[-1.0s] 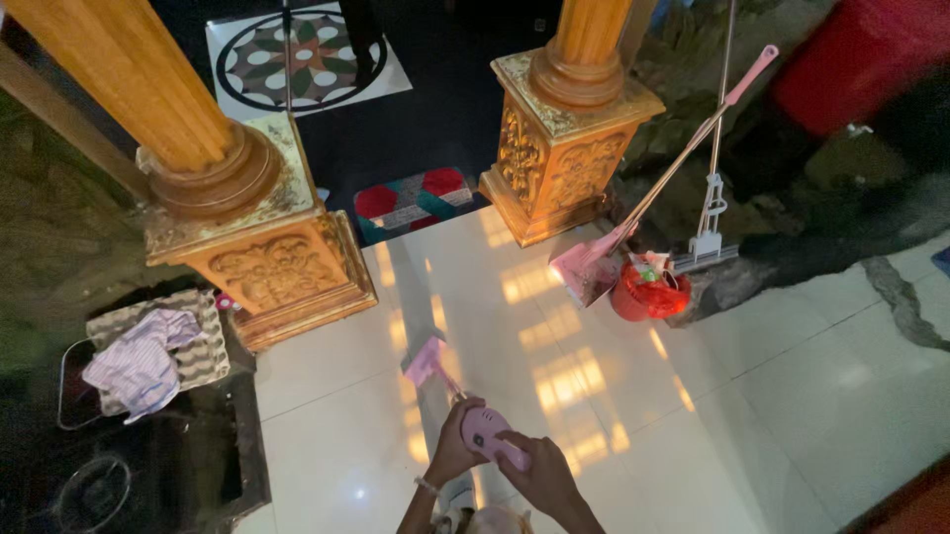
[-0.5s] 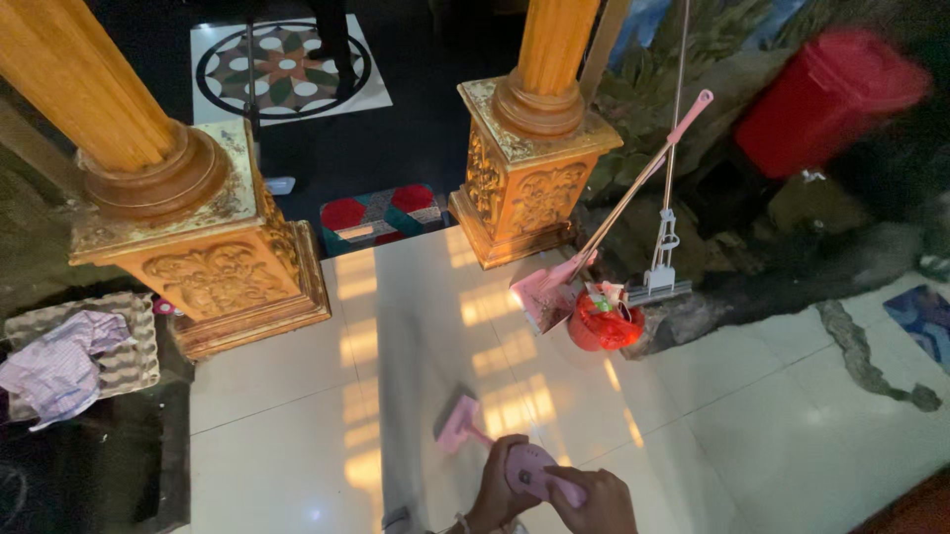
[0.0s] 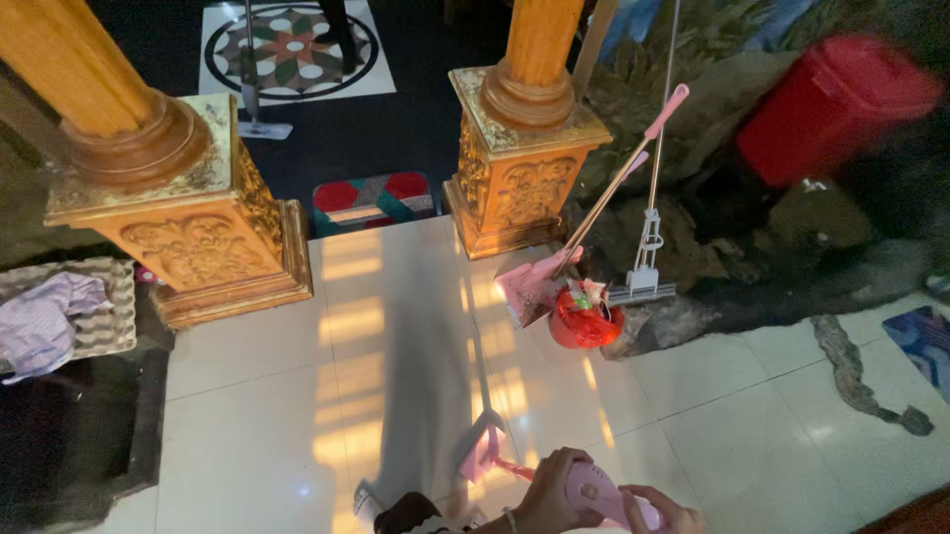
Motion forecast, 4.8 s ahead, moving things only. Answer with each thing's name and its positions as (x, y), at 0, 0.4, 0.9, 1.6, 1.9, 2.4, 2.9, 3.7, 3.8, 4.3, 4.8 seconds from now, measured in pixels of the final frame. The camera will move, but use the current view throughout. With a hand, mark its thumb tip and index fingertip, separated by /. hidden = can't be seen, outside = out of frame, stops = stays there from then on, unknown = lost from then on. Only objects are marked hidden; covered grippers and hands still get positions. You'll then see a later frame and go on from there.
pink stick vacuum cleaner: (582, 487) (565, 460) (530, 437) (430, 379) (422, 368) (482, 351) (512, 374) (420, 452) (395, 471) outside outside
left hand: (598, 519)/(585, 459) (590, 487)/(562, 432) (550, 458)/(538, 409) (452, 391)/(433, 356) (451, 379)/(425, 349) (507, 356)/(480, 331) (539, 376)/(507, 350) (446, 462)/(408, 431) (426, 481)/(385, 450) outside outside/(196, 516)
right hand: (628, 493)/(631, 490) (607, 455)/(604, 447) (573, 426)/(570, 420) (456, 357)/(453, 356) (444, 342)/(442, 343) (515, 320)/(509, 323) (552, 340)/(548, 346) (452, 427)/(458, 425) (430, 447)/(436, 442) outside (243, 505)/(238, 505)

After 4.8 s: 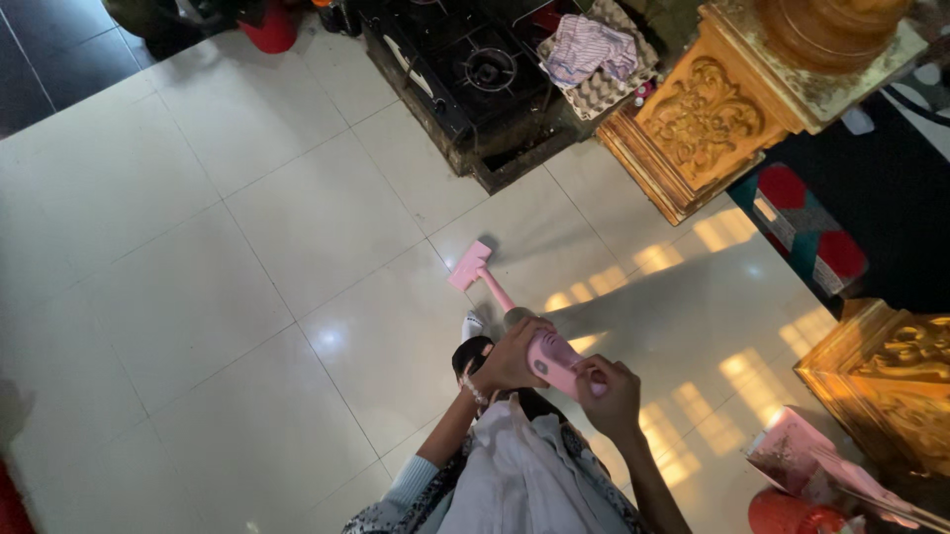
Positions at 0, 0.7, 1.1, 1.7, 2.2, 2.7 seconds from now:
pink stick vacuum cleaner: (543, 350) (437, 254) (393, 276) (409, 399) (356, 532) outside
left hand: (550, 382)/(552, 330) (445, 283)/(451, 237) (401, 314)/(406, 262) (400, 429)/(439, 379) outside/(393, 525) outside
right hand: (583, 372)/(580, 367) (464, 259)/(468, 258) (414, 299)/(419, 301) (400, 452)/(401, 451) outside unknown

